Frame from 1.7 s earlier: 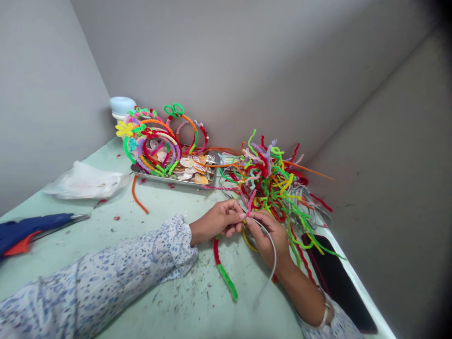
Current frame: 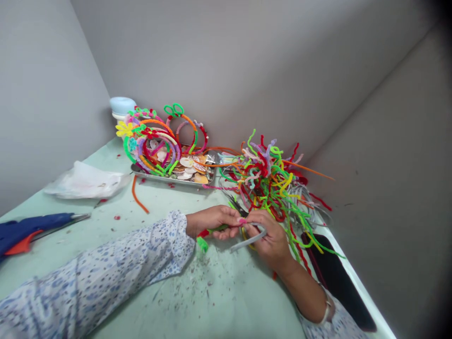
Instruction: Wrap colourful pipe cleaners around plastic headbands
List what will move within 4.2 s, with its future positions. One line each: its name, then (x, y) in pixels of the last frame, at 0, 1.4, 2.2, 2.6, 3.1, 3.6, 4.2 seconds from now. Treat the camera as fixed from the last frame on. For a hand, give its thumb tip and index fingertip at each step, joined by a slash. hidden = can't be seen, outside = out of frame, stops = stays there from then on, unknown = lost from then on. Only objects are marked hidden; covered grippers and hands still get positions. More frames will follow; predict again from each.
grey headband partly wrapped in green and red: (239, 223) (240, 216) (240, 214) (240, 215) (241, 215) (240, 218) (243, 208)
pink pipe cleaner: (242, 221) (247, 224) (245, 226) (244, 220) (244, 216) (243, 218) (247, 208)
left hand: (246, 222)/(240, 229) (246, 214)/(242, 218) (244, 214)/(243, 215) (244, 216)/(241, 217) (244, 214)/(241, 216) (244, 215)/(240, 218) (241, 204)/(239, 213)
right hand: (248, 226)/(245, 223) (250, 222)/(246, 216) (248, 217)/(245, 219) (247, 218)/(244, 219) (248, 219)/(246, 220) (248, 221)/(245, 222) (256, 213)/(254, 214)

